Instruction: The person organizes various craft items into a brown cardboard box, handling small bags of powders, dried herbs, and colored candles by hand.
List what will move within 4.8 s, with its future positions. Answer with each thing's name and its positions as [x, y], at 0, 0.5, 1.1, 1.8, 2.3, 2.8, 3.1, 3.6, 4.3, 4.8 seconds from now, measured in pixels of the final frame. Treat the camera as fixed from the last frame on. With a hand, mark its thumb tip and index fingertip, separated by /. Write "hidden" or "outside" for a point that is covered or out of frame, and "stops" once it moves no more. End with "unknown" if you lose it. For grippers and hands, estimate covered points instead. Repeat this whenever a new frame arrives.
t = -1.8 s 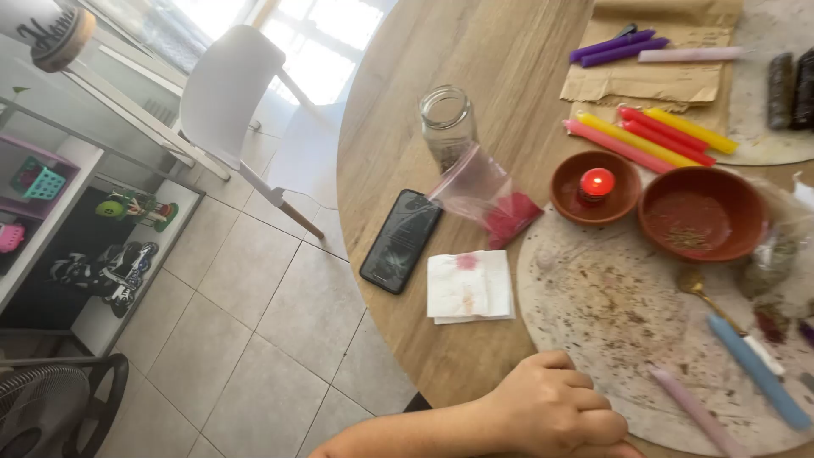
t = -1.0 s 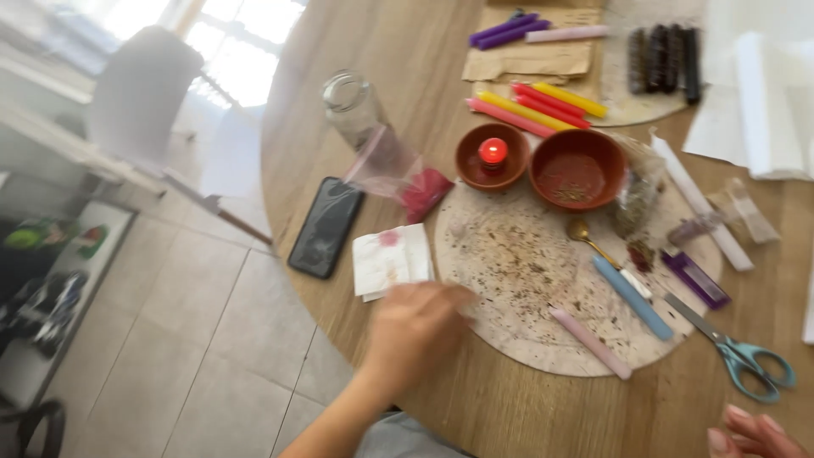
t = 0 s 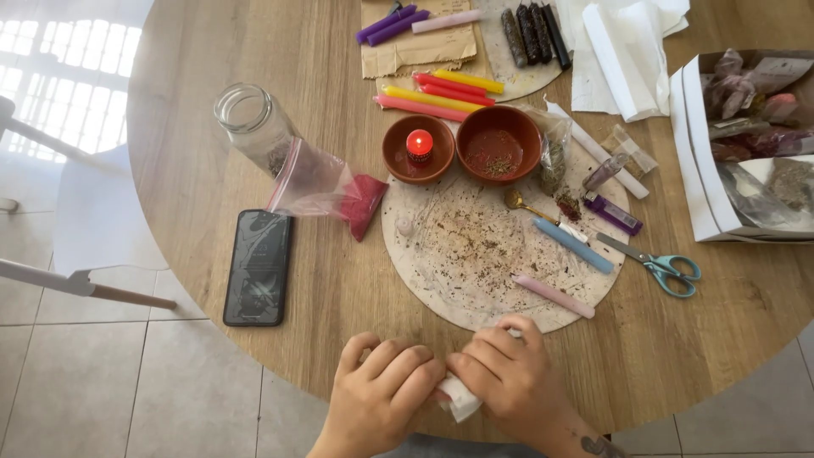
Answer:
stained white paper napkin: [459, 397] [492, 380] [498, 388] [356, 249] stops
pale pink candle: [555, 295] [555, 295] [555, 295] [555, 295] [555, 295] [555, 295] [552, 301] [650, 283] stops
left hand: [443, 388]/[439, 365] [451, 347]/[467, 342] [477, 375]/[440, 369] [316, 320]/[324, 327] [548, 371]/[533, 356] [541, 399]/[543, 385] [496, 388]/[502, 323] [534, 388]/[554, 299] [561, 351]/[551, 257] [532, 335]/[531, 253]
right hand: [460, 362]/[457, 361] [501, 368]/[487, 347] [511, 379]/[500, 361] [711, 431]/[734, 417] unknown

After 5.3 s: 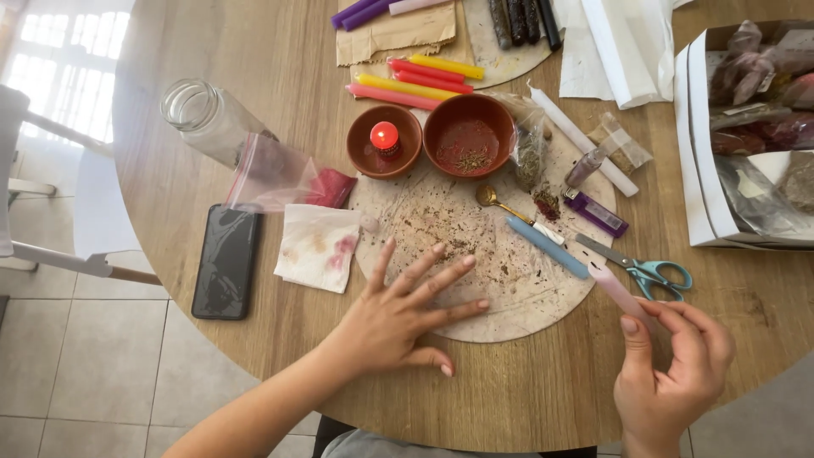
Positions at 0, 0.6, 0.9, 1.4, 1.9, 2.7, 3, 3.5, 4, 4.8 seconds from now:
pale pink candle: [625, 298] [622, 299] [621, 300] [619, 298] [615, 301] [609, 302] [615, 302] [614, 304] [610, 302] [581, 301]
left hand: [457, 370]/[485, 289] [473, 341]/[417, 253] [455, 324]/[403, 242] [447, 294]/[417, 207] [457, 303]/[455, 216] [480, 355]/[432, 261] [500, 350]/[446, 254] [485, 363]/[479, 267] [494, 372]/[522, 286] [502, 305]/[498, 239]
right hand: [631, 313]/[651, 306] [631, 313]/[649, 307] [630, 314]/[650, 307] [631, 312]/[648, 305] [628, 316]/[647, 305] [626, 318]/[642, 305] [631, 319]/[647, 306] [631, 321]/[647, 308] [628, 320]/[643, 306] [598, 324]/[615, 303]

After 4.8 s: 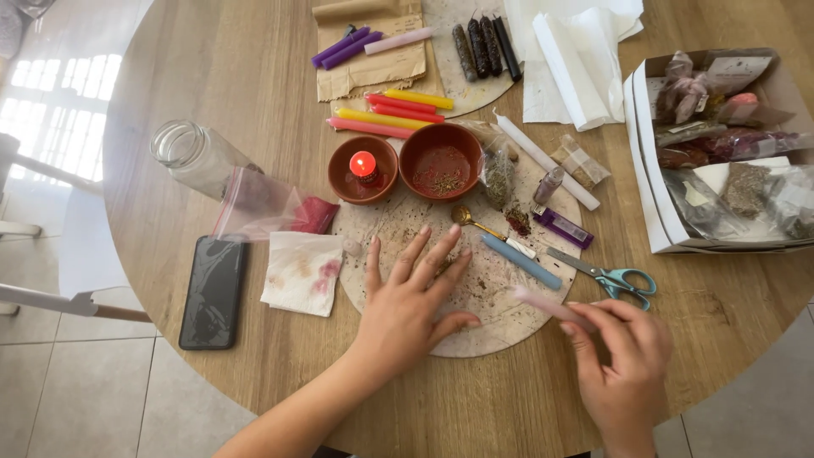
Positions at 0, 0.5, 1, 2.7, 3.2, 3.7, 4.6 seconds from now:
pale pink candle: [553, 308] [526, 317] stops
small rolled bag of mauve powder: [548, 186] [548, 186] [548, 186] hidden hidden [574, 178] [455, 253]
left hand: [475, 314]/[467, 251] [432, 275]/[441, 268] [456, 373]/[502, 344] unknown
right hand: [566, 327]/[580, 306] [574, 325]/[568, 316] [530, 276]/[549, 210] unknown

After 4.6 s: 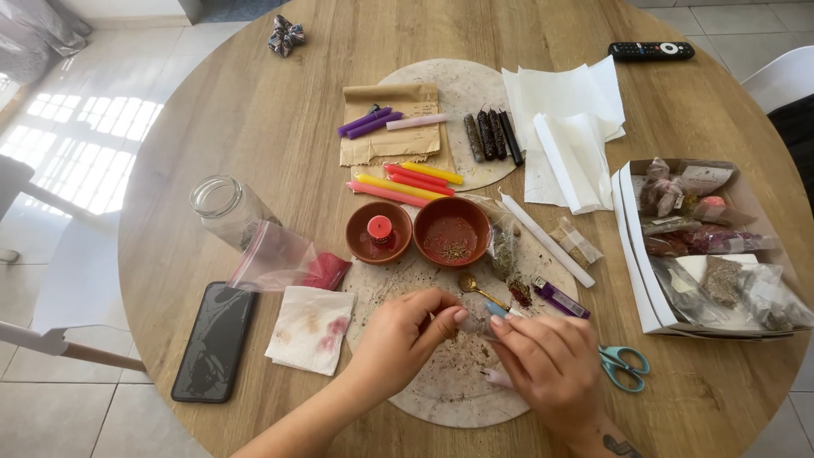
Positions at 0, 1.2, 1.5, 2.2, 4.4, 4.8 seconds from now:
small rolled bag of mauve powder: [476, 323] [488, 406] [551, 287] [531, 239] stops
brown cardboard box of herb bags: [702, 248] [702, 248] [702, 248] [702, 248] outside [386, 432]
left hand: [464, 313]/[456, 322] [496, 372]/[531, 351] [431, 315]/[444, 296] [469, 405]/[434, 393] [342, 420]/[360, 346] [306, 333]/[329, 307]
right hand: [488, 341]/[497, 321] [491, 369]/[462, 418] [536, 296]/[539, 270] [773, 311]/[775, 318] unknown

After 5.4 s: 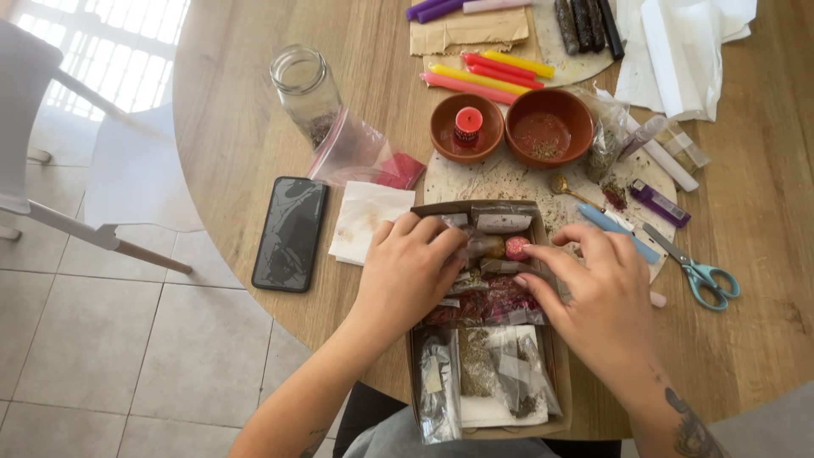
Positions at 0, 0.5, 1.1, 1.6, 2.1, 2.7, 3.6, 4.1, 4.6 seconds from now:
knotted pinkish plastic bag: [448, 252] [412, 170] stops
clear bag of pale dried herbs: [481, 363] [481, 363] [481, 363] [481, 363] [481, 363] [481, 363] [481, 363] [477, 360] [455, 318]
small labelled bag of green herbs: outside outside [457, 267] [454, 251] [462, 260] [492, 251] [435, 268] [445, 265] [445, 265]
left hand: [460, 259]/[456, 240] [414, 193]/[415, 169] [438, 256]/[434, 258] [439, 257]/[436, 253] [455, 247]/[453, 246] [431, 273]/[435, 270] [407, 271]/[423, 271] [422, 383]/[444, 386] [468, 361]/[447, 283]
right hand: [527, 278]/[535, 241] [512, 223]/[517, 204] [497, 263]/[498, 256] [515, 244]/[514, 237] [509, 270]/[515, 256] [523, 246]/[522, 243] [455, 286]/[459, 288] [548, 356]/[483, 359] [487, 321]/[477, 311]

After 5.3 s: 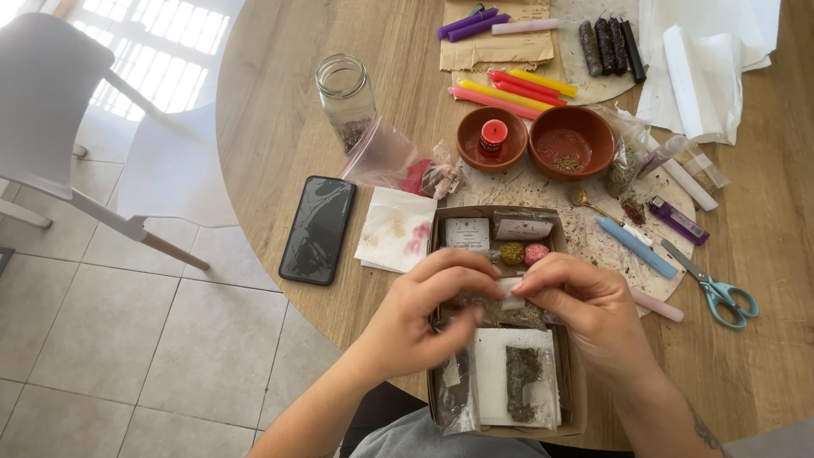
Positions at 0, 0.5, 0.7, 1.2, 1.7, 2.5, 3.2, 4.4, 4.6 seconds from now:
clear bag of pale dried herbs: [502, 307] [517, 290] [498, 285] [466, 303] [481, 302] [482, 308] stops
clear bag of reddish dried petals: [471, 309] [471, 309] [471, 309] [471, 309] [471, 309] [530, 313] [516, 272] [520, 293] [519, 293]
left hand: [474, 305]/[499, 295] [491, 300]/[486, 281] [477, 291]/[470, 267] [452, 280]/[441, 290] [468, 315]/[463, 312] [511, 280]/[517, 279] [511, 240]/[514, 228] [510, 252]/[504, 237] [510, 250]/[508, 230]
right hand: [525, 289]/[519, 291] [514, 324]/[514, 267] [508, 296]/[500, 275] [492, 318]/[485, 317] [550, 292]/[555, 273] [557, 332]/[556, 326] [546, 273]/[544, 267] [542, 301]/[546, 282] [545, 301]/[552, 287]

